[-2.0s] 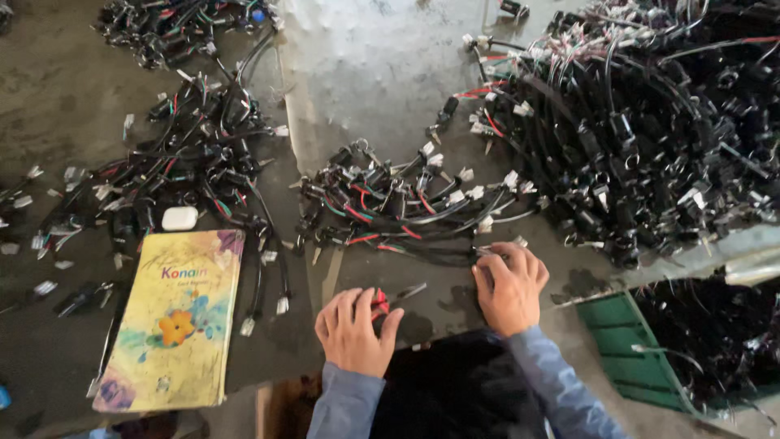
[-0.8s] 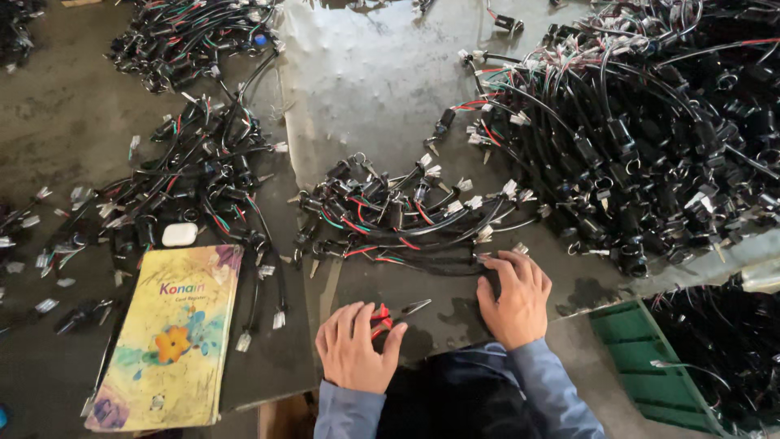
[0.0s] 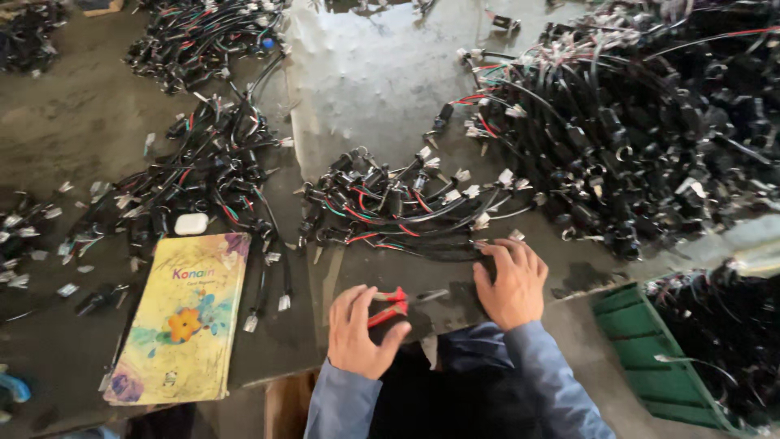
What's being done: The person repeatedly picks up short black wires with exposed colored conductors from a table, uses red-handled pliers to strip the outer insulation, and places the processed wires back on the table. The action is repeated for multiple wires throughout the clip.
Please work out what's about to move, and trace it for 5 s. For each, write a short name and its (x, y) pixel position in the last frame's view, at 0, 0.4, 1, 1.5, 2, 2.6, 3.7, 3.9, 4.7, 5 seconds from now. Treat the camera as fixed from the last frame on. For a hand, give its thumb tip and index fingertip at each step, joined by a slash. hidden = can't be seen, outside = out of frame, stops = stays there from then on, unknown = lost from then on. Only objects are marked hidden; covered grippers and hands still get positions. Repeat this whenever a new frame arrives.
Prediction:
black wire with key switch: hidden hidden (385, 188) (482, 366) (458, 361) (486, 389) (379, 340) (387, 335) (354, 361) (373, 349)
left hand: (404, 325)/(371, 289) (390, 237)/(385, 213) (366, 229)/(360, 223) (468, 407)/(473, 406) (441, 394)/(444, 397) (466, 421)/(469, 425) (380, 370)/(403, 362) (426, 394)/(419, 369) (428, 415)/(410, 386) (419, 408)/(405, 374)
right hand: (477, 268)/(484, 248) (476, 265)/(485, 238) (481, 269)/(488, 243) (463, 285)/(467, 261) (485, 296)/(494, 280) (535, 340)/(503, 341) (440, 415)/(436, 392) (445, 414)/(439, 391) (434, 434)/(429, 401) (426, 423)/(417, 399)

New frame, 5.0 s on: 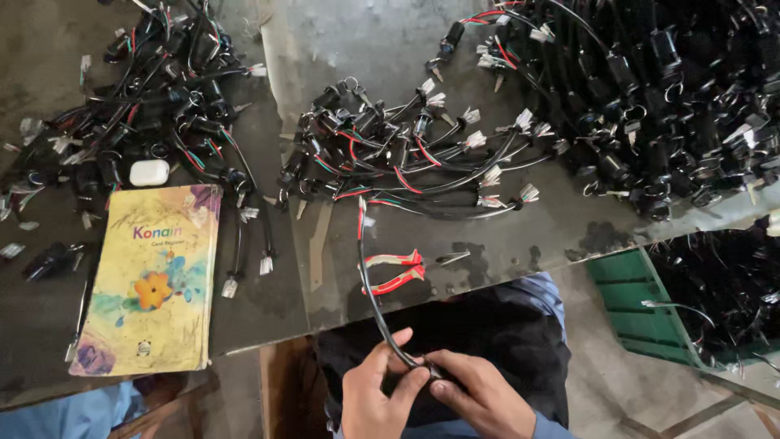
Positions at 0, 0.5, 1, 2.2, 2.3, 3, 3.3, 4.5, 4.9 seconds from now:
red-handled pliers: (414, 266) (414, 266) (414, 266) (416, 355) (426, 389) (440, 374) (437, 374) (437, 371) (410, 268)
black wire with key switch: (374, 311) (363, 359) (369, 341) (432, 293) (424, 306) (416, 306) (405, 308) (394, 324) hidden
left hand: (422, 370)/(407, 336) (443, 368)/(436, 349) (444, 385)/(442, 372) (426, 373)/(415, 357) (448, 403)/(440, 384) (443, 385)/(436, 365) (446, 385)/(432, 367) (445, 376)/(435, 363) (423, 278)/(405, 258)
right hand: (431, 388)/(421, 362) (442, 383)/(442, 368) (440, 396)/(446, 378) (463, 363)/(456, 340) (461, 371)/(453, 344) (463, 362)/(457, 332) (459, 362)/(454, 333) (446, 364)/(455, 333) (557, 315)/(588, 307)

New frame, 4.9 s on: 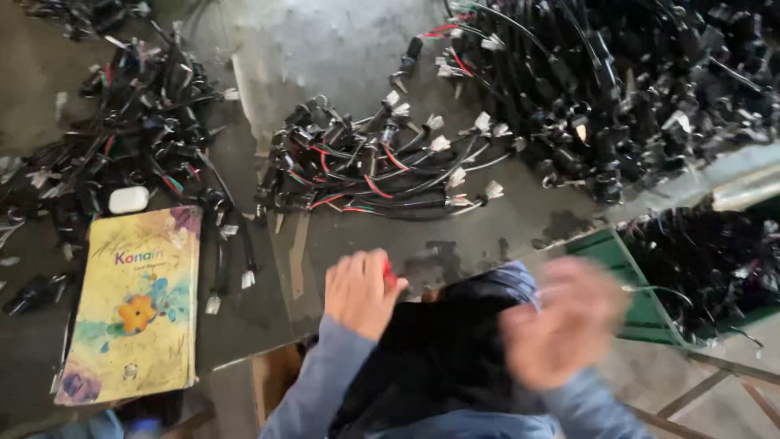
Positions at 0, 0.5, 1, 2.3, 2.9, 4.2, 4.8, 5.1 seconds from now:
red-handled pliers: (389, 276) (397, 251) stops
black wire with key switch: hidden (434, 165) (495, 356) (338, 349) (348, 321) (348, 350) (362, 352) (410, 289)
left hand: (402, 284)/(384, 266) (423, 173)/(423, 165) (450, 365)/(454, 364) (345, 363)/(372, 375) (418, 367)/(404, 346) (430, 381)/(430, 362) (442, 384)/(442, 376) (413, 281)/(386, 247)
right hand: (521, 303)/(548, 293) (440, 389)/(444, 383) (524, 324)/(494, 309) (434, 389)/(430, 393) (429, 382)/(424, 352) (430, 389)/(425, 366) (448, 391)/(444, 390) (459, 359)/(458, 334)

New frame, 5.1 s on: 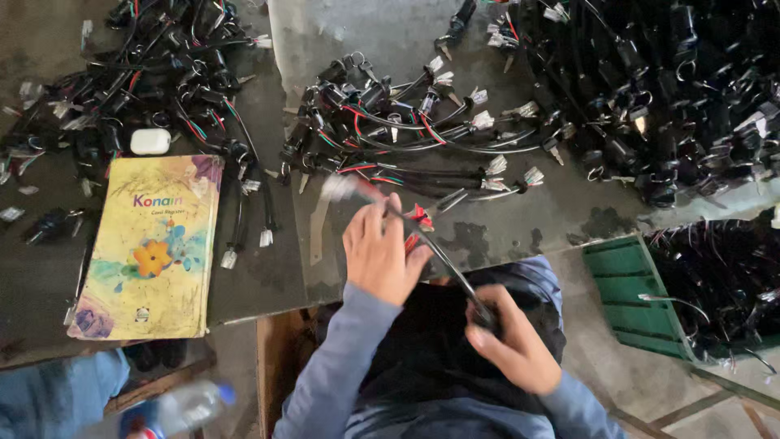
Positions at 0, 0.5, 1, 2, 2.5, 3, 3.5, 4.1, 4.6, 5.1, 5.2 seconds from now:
red-handled pliers: (418, 217) (440, 342) (434, 342) (435, 333) (436, 338) (404, 249) (418, 203) stops
black wire with key switch: (441, 256) (437, 258) (420, 269) (404, 271) (396, 299) outside outside outside hidden hidden hidden
black wire with key switch: hidden hidden hidden hidden hidden hidden (418, 130) (475, 328) (378, 294) (371, 290) (393, 291)
left hand: (432, 249)/(407, 210) (451, 360)/(448, 338) (444, 358)/(434, 336) (448, 343)/(437, 332) (446, 343)/(436, 322) (410, 266)/(399, 242) (401, 141)/(405, 130) (459, 348)/(461, 336) (383, 327)/(403, 335) (415, 322)/(402, 302) (420, 328)/(413, 307)
right hand: (470, 334)/(471, 308) (473, 337)/(464, 309) (463, 333)/(460, 302) (448, 327)/(458, 298) (465, 361)/(463, 331) (567, 246)/(598, 223) (426, 370)/(429, 353) (506, 304)/(478, 310) (432, 371)/(424, 344) (444, 351)/(436, 328) (443, 350)/(434, 330)

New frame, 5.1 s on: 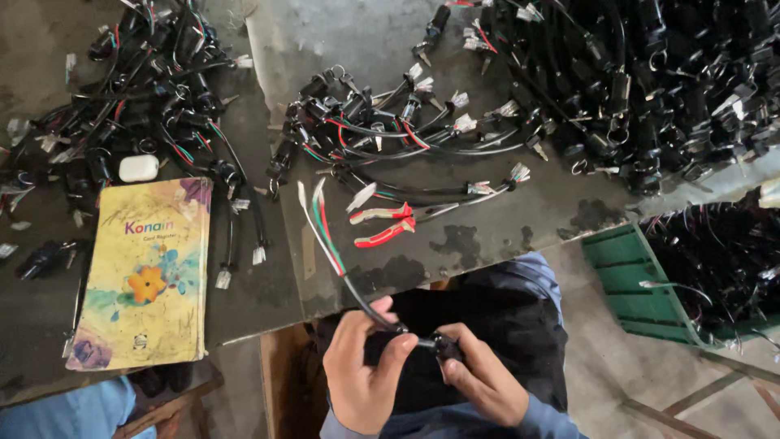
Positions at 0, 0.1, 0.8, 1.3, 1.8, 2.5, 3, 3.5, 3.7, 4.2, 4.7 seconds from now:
red-handled pliers: (405, 218) (405, 218) (405, 218) (385, 336) (414, 344) (420, 357) (429, 350) (318, 242) stops
black wire with key switch: (367, 307) (388, 307) (439, 258) (440, 270) (431, 272) (411, 310) (400, 296) (421, 256) (401, 296) (375, 312) (407, 300)
left hand: (410, 337)/(397, 318) (416, 343)/(408, 322) (427, 254)/(390, 210) (387, 367)/(390, 340) (402, 346)/(396, 338) (404, 353)/(399, 353) (412, 346)/(401, 341) (375, 291)/(351, 263) (397, 309)/(403, 284) (378, 325)/(396, 340) (437, 353)/(430, 327)
right hand: (443, 364)/(434, 341) (442, 363)/(433, 343) (460, 336)/(466, 308) (482, 326)/(475, 327) (450, 351)/(460, 320) (468, 366)/(453, 350) (456, 344)/(454, 341) (482, 319)/(482, 300) (459, 375)/(454, 357) (438, 384)/(430, 377) (445, 367)/(436, 347)

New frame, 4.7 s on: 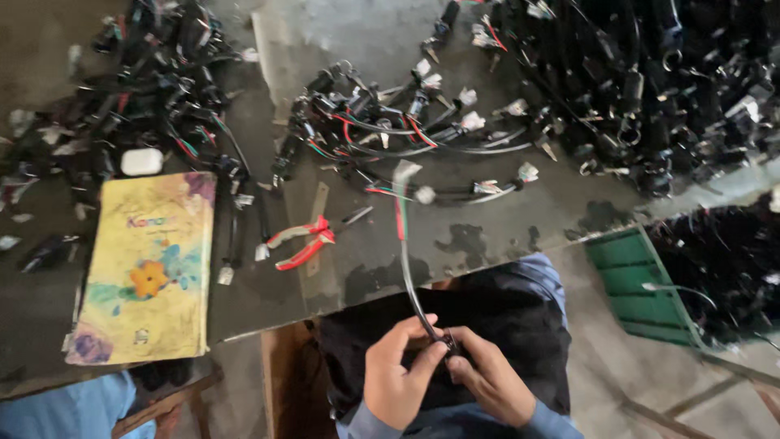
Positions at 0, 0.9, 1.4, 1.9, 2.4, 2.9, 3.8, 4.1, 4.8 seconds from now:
red-handled pliers: (322, 232) (322, 232) (322, 232) (322, 232) (322, 232) (342, 301) (434, 362) (434, 356) (438, 352)
black wire with key switch: (411, 293) (402, 312) (395, 314) (399, 324) (444, 293) (441, 272) (405, 300) (406, 296) (404, 302)
left hand: (440, 346)/(434, 320) (445, 357)/(435, 330) (445, 356)/(450, 342) (442, 363)/(450, 346) (423, 325)/(413, 287) (354, 316)/(340, 299) (441, 380)/(431, 359) (442, 368)/(430, 352) (455, 353)/(446, 334)
right hand: (447, 361)/(439, 341) (447, 361)/(446, 336) (448, 364)/(452, 350) (453, 363)/(446, 357) (476, 359)/(460, 344) (472, 338)/(466, 314) (457, 349)/(449, 322) (456, 349)/(449, 324) (457, 359)/(462, 333)

